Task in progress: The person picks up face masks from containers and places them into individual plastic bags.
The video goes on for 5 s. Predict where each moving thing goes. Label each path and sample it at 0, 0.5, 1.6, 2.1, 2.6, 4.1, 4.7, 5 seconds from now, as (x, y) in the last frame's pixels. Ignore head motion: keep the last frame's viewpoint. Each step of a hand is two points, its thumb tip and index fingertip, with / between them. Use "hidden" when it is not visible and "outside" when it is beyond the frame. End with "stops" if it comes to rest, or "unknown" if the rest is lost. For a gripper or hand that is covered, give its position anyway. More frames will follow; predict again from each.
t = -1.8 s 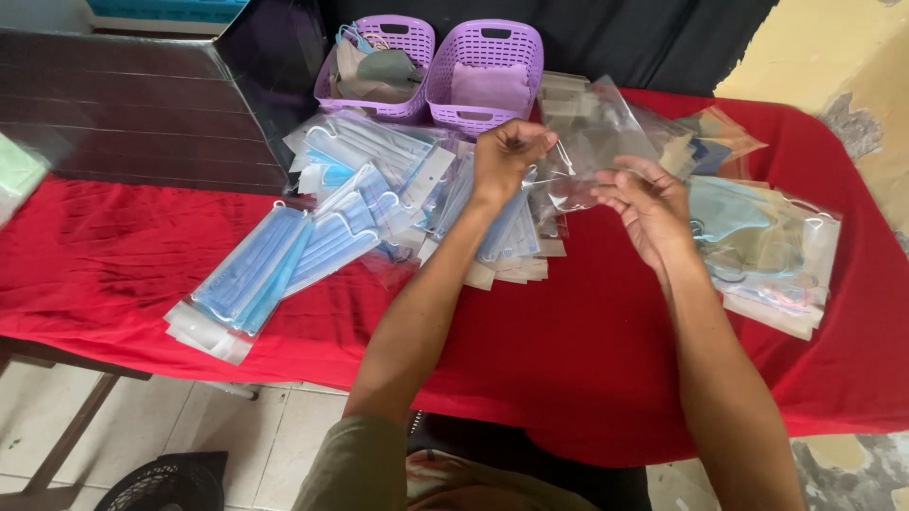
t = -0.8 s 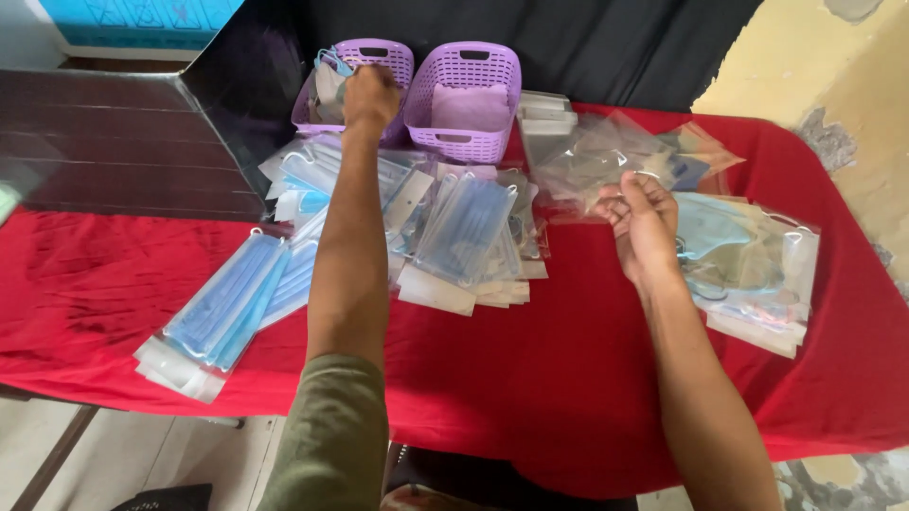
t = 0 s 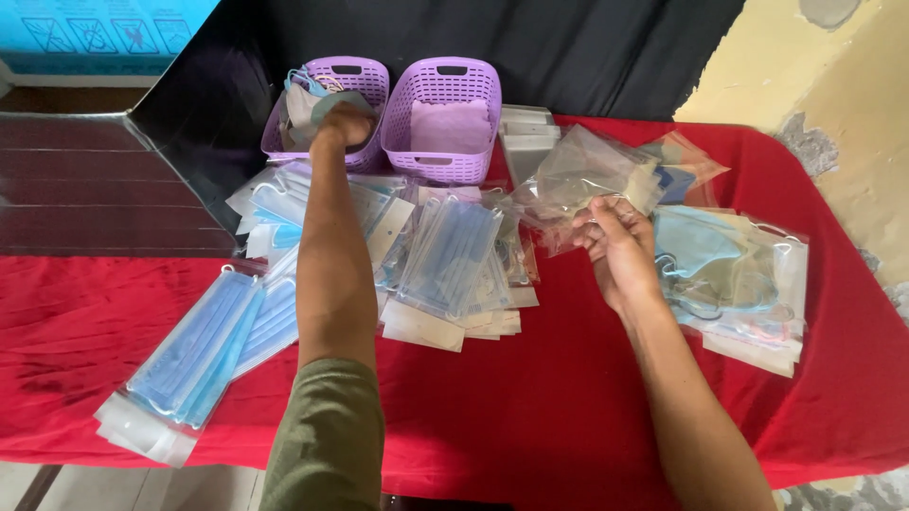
clear plastic bag: (579, 182) (575, 184) (559, 182) (484, 173) (492, 178) (524, 185) (529, 181) (539, 146)
grey-green face mask: (338, 104) (353, 105) (548, 226) (582, 217) (567, 208) (549, 241) (536, 217) (551, 208)
left hand: (373, 119)/(363, 124) (350, 108)/(357, 108) (505, 183)/(524, 175) (487, 207)/(486, 193) (500, 206)/(489, 195) (529, 222)/(523, 200) (514, 212)/(516, 191) (500, 193)/(523, 186)
right hand: (597, 198)/(594, 208) (592, 205)/(591, 212) (576, 200)/(579, 194) (608, 200)/(607, 189) (591, 204)/(595, 180) (573, 223)/(577, 221) (547, 216)/(560, 217) (558, 209)/(570, 217)

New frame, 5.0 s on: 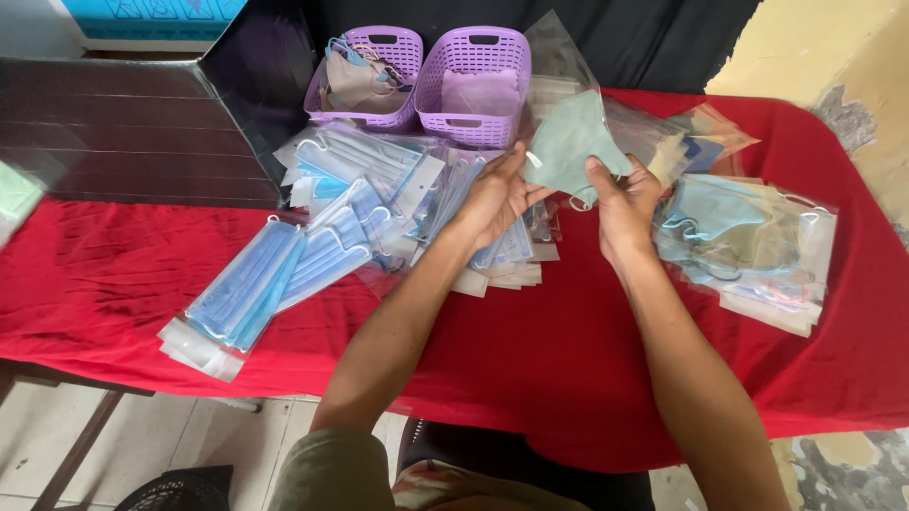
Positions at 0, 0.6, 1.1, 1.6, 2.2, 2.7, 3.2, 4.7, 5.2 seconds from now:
clear plastic bag: (565, 92) (562, 101) (573, 98) (570, 121) (569, 142) (545, 156) (559, 165) (559, 173) (559, 182)
grey-green face mask: (574, 145) (569, 146) (580, 153) (574, 153) (567, 155) (554, 175) (561, 178) (555, 180) (557, 185)
left hand: (526, 139)/(548, 135) (534, 151)/(561, 147) (546, 157)/(571, 155) (547, 157)/(556, 135) (532, 155)/(535, 135) (487, 119)/(522, 117) (537, 164)/(533, 143) (550, 183)/(541, 168) (547, 173)/(540, 167)
right hand: (581, 153)/(592, 161) (583, 164)/(593, 153) (586, 162)/(587, 152) (578, 160)/(582, 152) (571, 165)/(580, 155) (568, 177)/(590, 192) (559, 173)/(582, 188) (556, 178)/(569, 179) (559, 179)/(573, 185)

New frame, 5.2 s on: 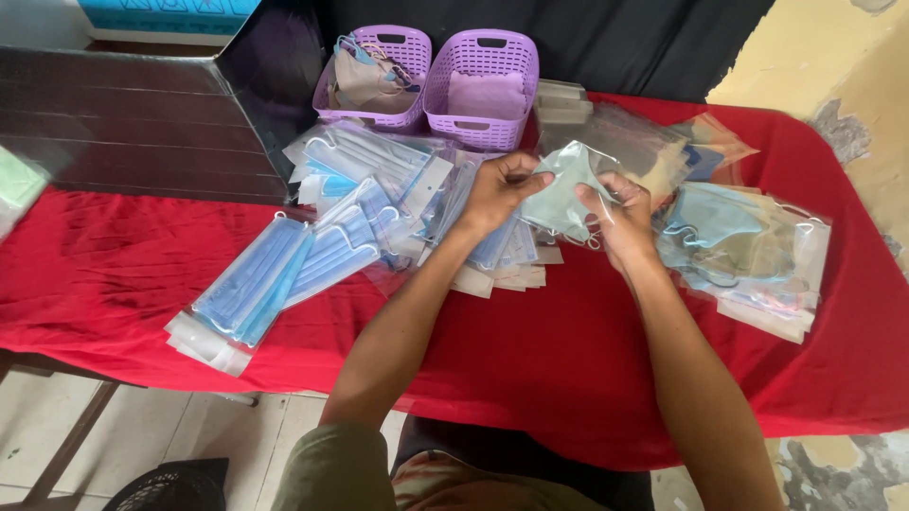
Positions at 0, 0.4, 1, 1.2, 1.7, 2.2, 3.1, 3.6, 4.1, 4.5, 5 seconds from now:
clear plastic bag: (568, 187) (567, 183) (568, 183) (563, 185) (568, 179) (577, 181) (573, 184) (572, 180) (567, 172) (567, 172) (610, 149)
grey-green face mask: (565, 190) (563, 187) (559, 186) (558, 187) (562, 182) (569, 184) (565, 185) (564, 179) (558, 169) (557, 170) (609, 141)
left hand: (556, 178)/(549, 172) (555, 174)/(546, 176) (547, 171)/(537, 167) (550, 175)/(540, 170) (565, 171)/(556, 160) (564, 182)/(558, 166) (544, 182)/(537, 176) (541, 178)/(536, 172) (545, 161)/(541, 156) (546, 162)/(542, 156) (528, 151)/(546, 157)
right hand: (568, 185)/(581, 191) (576, 183)/(583, 180) (572, 188)/(578, 187) (580, 183)/(581, 185) (576, 183)/(578, 186) (572, 187)/(584, 194) (570, 191)/(591, 207) (579, 182)/(590, 187) (609, 172)/(605, 171) (600, 173)/(600, 170) (630, 167)/(626, 171)

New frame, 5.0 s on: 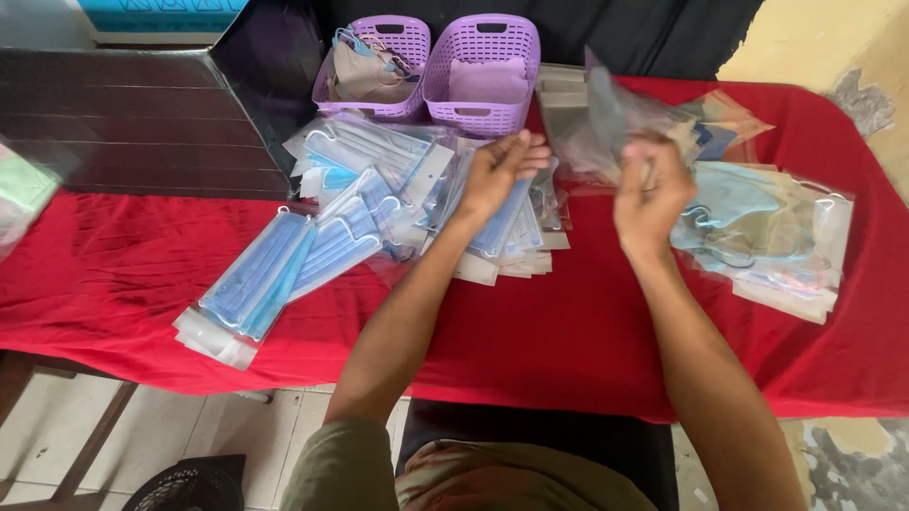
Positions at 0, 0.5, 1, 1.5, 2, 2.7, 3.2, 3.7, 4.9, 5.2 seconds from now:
clear plastic bag: (608, 121) (549, 135) (609, 111) (733, 204) (731, 209) (752, 212) stops
grey-green face mask: (605, 111) (535, 125) (616, 97) (730, 197) (719, 197) (745, 202) stops
clear plastic bag: hidden hidden hidden (624, 134) (624, 134) (624, 134) (639, 138) (677, 123) (606, 142) (600, 151)
white face mask: (359, 68) (359, 68) (359, 68) (359, 68) (359, 68) (359, 68) (359, 68) (359, 68) (381, 59) (387, 53)
left hand: (526, 130)/(544, 137) (516, 132)/(528, 132) (511, 123)/(535, 120) (517, 136)/(539, 134) (542, 168)/(554, 163) (540, 174)/(555, 167) (533, 159)/(550, 150) (401, 72)/(397, 68) (365, 99)/(360, 90) (375, 96)/(376, 84)
right hand: (631, 141)/(627, 146) (603, 156)/(609, 123) (652, 136)/(652, 133) (793, 210)/(810, 191) (714, 191)/(727, 174) (629, 177)/(634, 158) (680, 128)/(677, 125) (699, 119)/(689, 130) (649, 129)/(637, 137) (641, 129)/(631, 140)

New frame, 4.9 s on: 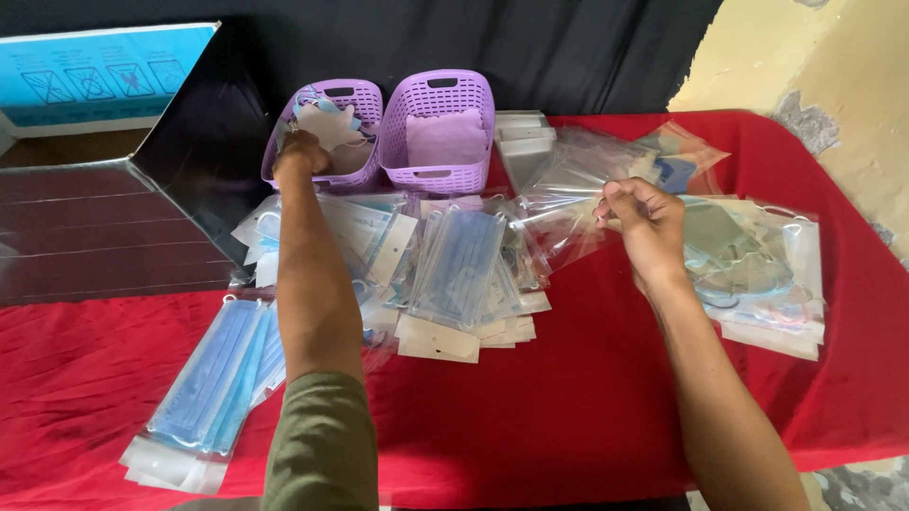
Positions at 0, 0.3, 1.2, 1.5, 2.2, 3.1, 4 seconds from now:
clear plastic bag: (571, 210) (566, 220) (584, 213) (586, 231) (565, 243) (551, 203) (522, 199)
white face mask: (330, 126) (335, 121) (580, 213) (640, 220) (603, 233) (577, 208) (581, 194)
left hand: (319, 164)/(313, 155) (329, 160)/(328, 147) (522, 160)/(543, 147) (526, 137)/(597, 179) (535, 220)/(533, 206) (528, 201)/(523, 205) (525, 204)/(518, 197)
right hand: (612, 185)/(602, 194) (604, 186)/(596, 198) (579, 187)/(565, 191) (599, 182)/(588, 187) (572, 219)/(567, 210) (569, 204)/(569, 200) (580, 198)/(563, 200)

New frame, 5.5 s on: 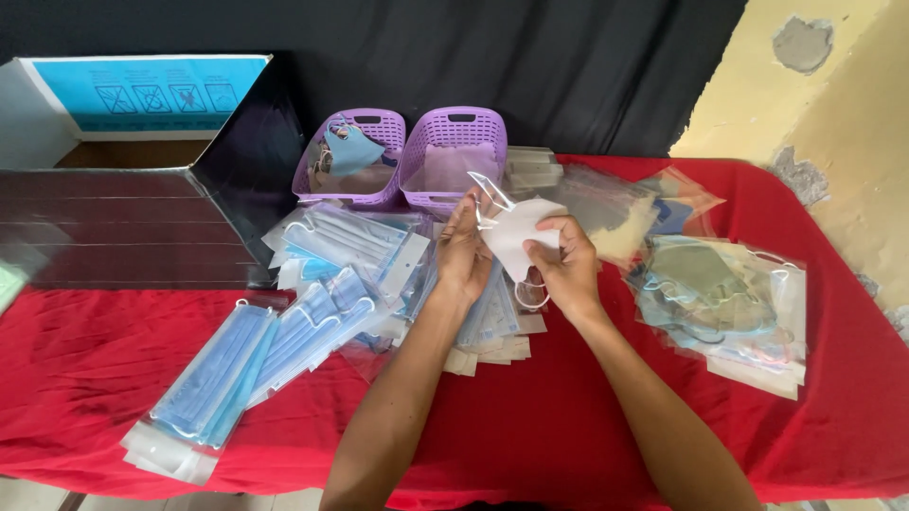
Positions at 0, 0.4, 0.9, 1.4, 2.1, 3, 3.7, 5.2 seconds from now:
clear plastic bag: (497, 220) (501, 217) (535, 217) (542, 224) (541, 232) (544, 251) (547, 255) (549, 239)
white face mask: (523, 234) (529, 238) (538, 254) (536, 243) (548, 235) (546, 255) (546, 260) (553, 228)
left hand: (469, 201)/(475, 189) (503, 212)/(515, 192) (529, 237)/(526, 190) (520, 234)/(522, 196) (522, 232)/(522, 196) (517, 230)/(519, 227) (529, 247)/(527, 231) (530, 247)/(521, 222)
right hand: (528, 244)/(539, 225) (535, 246)/(584, 204) (546, 243)/(561, 258) (541, 236)/(557, 250) (551, 249)/(554, 250) (550, 249)/(562, 259) (548, 252)/(562, 262) (569, 233)/(576, 240)

